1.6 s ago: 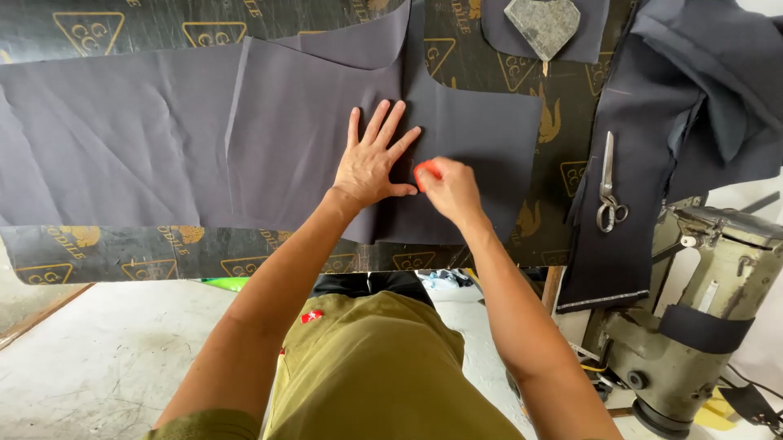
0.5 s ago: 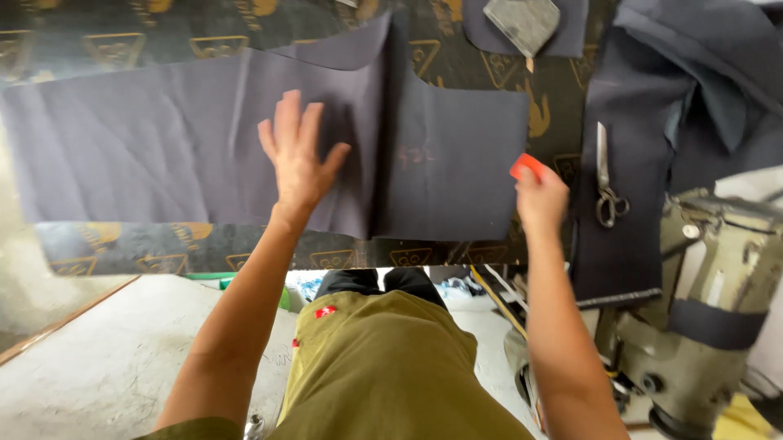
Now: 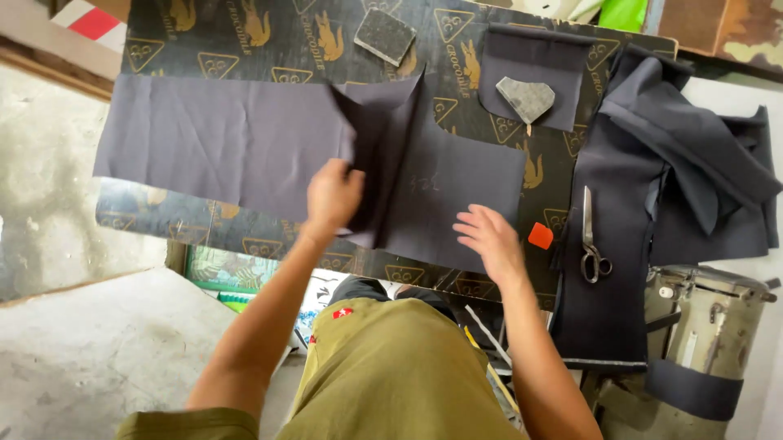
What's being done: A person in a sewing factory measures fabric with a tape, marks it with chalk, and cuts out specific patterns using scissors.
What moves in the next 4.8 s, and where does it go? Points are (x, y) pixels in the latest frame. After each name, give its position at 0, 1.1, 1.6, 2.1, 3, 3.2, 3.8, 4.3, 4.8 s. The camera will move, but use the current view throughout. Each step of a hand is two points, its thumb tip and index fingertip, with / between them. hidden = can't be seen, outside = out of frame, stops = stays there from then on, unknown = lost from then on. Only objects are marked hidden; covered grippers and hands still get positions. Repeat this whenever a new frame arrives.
purple-gray trouser panel: (251, 147) (344, 95) (238, 173) (358, 190) (345, 192) (347, 192) (416, 177) (632, 173) (601, 181)
blue-gray trouser panel: (453, 189) (453, 189) (453, 189) (453, 189) (453, 189) (453, 189) (453, 189) (314, 166) (313, 160)
left hand: (360, 174)/(349, 176) (53, 82)/(62, 86) (49, 171)/(64, 169) (388, 271)/(393, 233) (248, 172)/(247, 181) (260, 175)/(256, 179) (422, 228)/(427, 216) (155, 169)/(134, 188) (198, 137)/(193, 130)
right hand: (475, 209)/(472, 207) (650, 79)/(658, 63) (437, 220)/(445, 206) (460, 199)/(446, 216) (440, 190)/(430, 216) (436, 187)/(432, 220) (444, 210)/(445, 215) (674, 187)/(693, 173) (439, 226)/(448, 212)

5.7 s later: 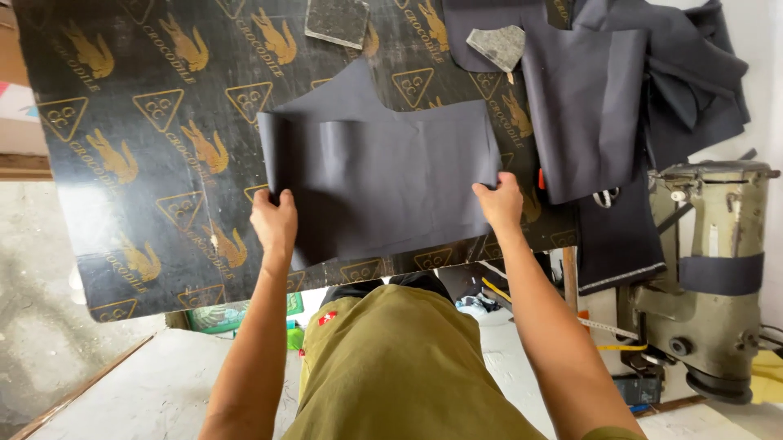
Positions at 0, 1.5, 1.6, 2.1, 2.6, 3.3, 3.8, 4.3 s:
blue-gray trouser panel: (382, 177) (218, 98) stops
small dark gray fabric piece: hidden (713, 96) (718, 88) outside (382, 141) (212, 118) (249, 73) (203, 51)
small dark gray fabric piece: hidden (708, 107) (713, 98) outside (396, 148) (451, 122) (438, 165) (232, 64)
left hand: (285, 191)/(275, 193) (309, 218)/(308, 219) (326, 191)/(314, 187) (415, 156)/(408, 149) (394, 140)/(393, 147) (160, 79)/(190, 99) (167, 56)/(167, 40) (195, 152)/(188, 131)
right hand: (474, 187)/(496, 178) (761, 95)/outside (744, 94)/(758, 78) outside (415, 159)/(419, 157) (453, 135)/(463, 119) (445, 173)/(458, 182) (243, 96)/(236, 71)

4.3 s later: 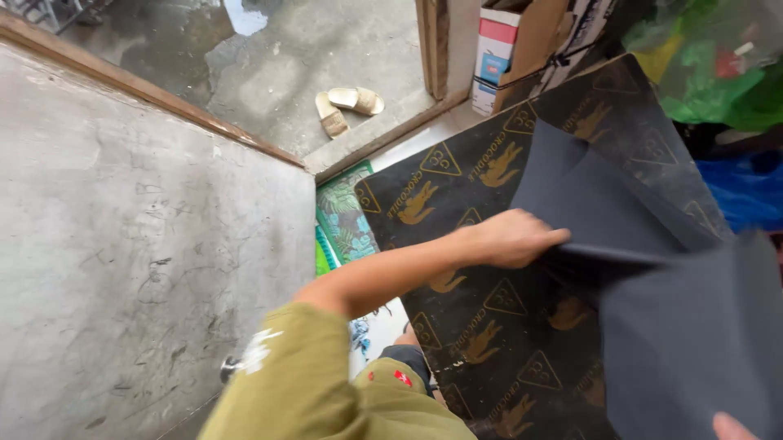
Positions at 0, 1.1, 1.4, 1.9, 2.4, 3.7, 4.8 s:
small dark gray fabric piece: (612, 202) (572, 196) stops
small dark gray fabric piece: (691, 342) outside outside outside outside outside outside
left hand: (537, 247)/(556, 239) outside outside outside outside outside (563, 400)/(558, 379)
right hand: (691, 396)/(695, 361) outside outside outside outside outside outside

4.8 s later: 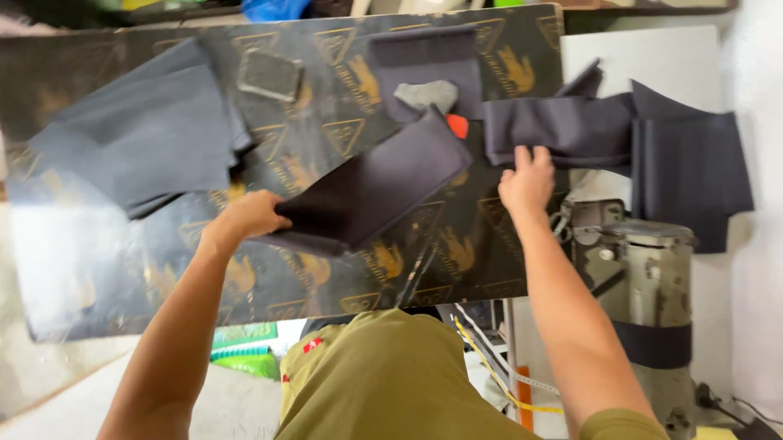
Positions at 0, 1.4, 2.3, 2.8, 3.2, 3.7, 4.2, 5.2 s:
long gray fabric strip with white selvage: (367, 196) (186, 261) (251, 246) (255, 248) (232, 257) (240, 261) (272, 249) (265, 252)
crumpled gray fabric remnant with white selvage: (557, 131) (530, 162) stops
right hand: (508, 172)/(518, 149) (347, 202)/(348, 192) (408, 208)/(393, 212) (378, 249)/(402, 239) (374, 212)/(390, 205) (389, 243)/(399, 242) (428, 237)/(436, 238) (435, 252)/(439, 250)

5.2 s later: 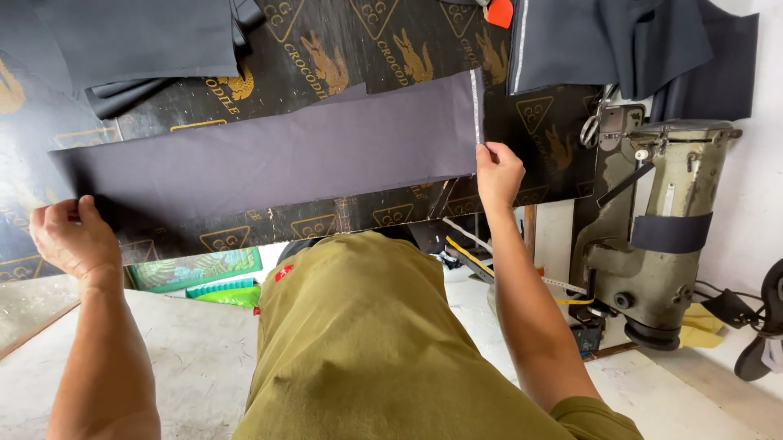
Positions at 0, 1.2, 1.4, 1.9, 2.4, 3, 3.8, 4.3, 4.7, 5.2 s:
metal tailor's scissors: (595, 123) (595, 123) (595, 123) (595, 123) (595, 123) (595, 123) (595, 118) (505, 183) (395, 195) (425, 176)
long gray fabric strip with white selvage: (275, 156) (281, 161) (300, 156) (302, 156) (297, 157) (319, 153) stops
left hand: (84, 199)/(79, 205) (76, 195)/(71, 200) (79, 196)/(74, 205) (73, 204)/(70, 205) (173, 172)/(151, 151) (291, 169)/(277, 134) (464, 147)/(466, 140) (455, 156)/(476, 148) stops
right hand: (479, 148)/(481, 146) (476, 156)/(480, 156) (474, 157)/(481, 153) (477, 156)/(486, 151) (476, 156)/(487, 150) (408, 178)/(417, 148) (585, 138)/(595, 132) (487, 202)/(474, 202) (364, 190)/(350, 210) (401, 163)/(390, 192)

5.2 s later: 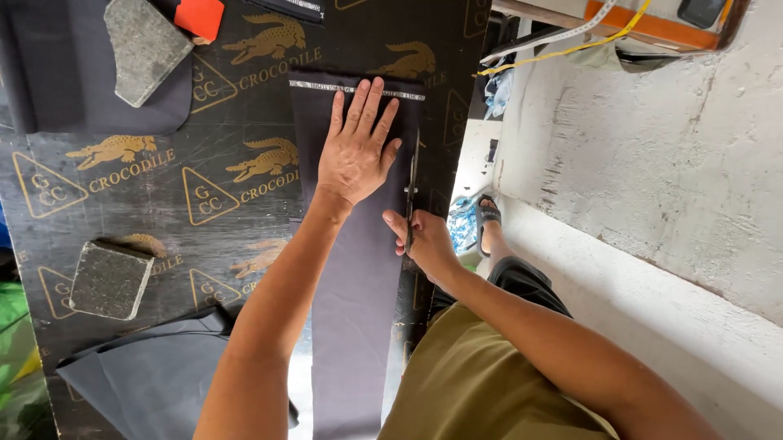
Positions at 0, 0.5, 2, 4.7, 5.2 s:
metal tailor's scissors: (410, 196) (416, 174) outside stops
yellow and white measuring tape: (569, 43) (569, 43) (569, 43) (360, 431) (452, 177)
left hand: (399, 136)/(396, 98) (400, 142)/(396, 100) (495, 181)/(489, 156) (287, 431)/(292, 426) (441, 171)/(426, 178)
right hand: (386, 214)/(415, 234) (386, 193)/(404, 217) (550, 41)/(552, 27) unknown

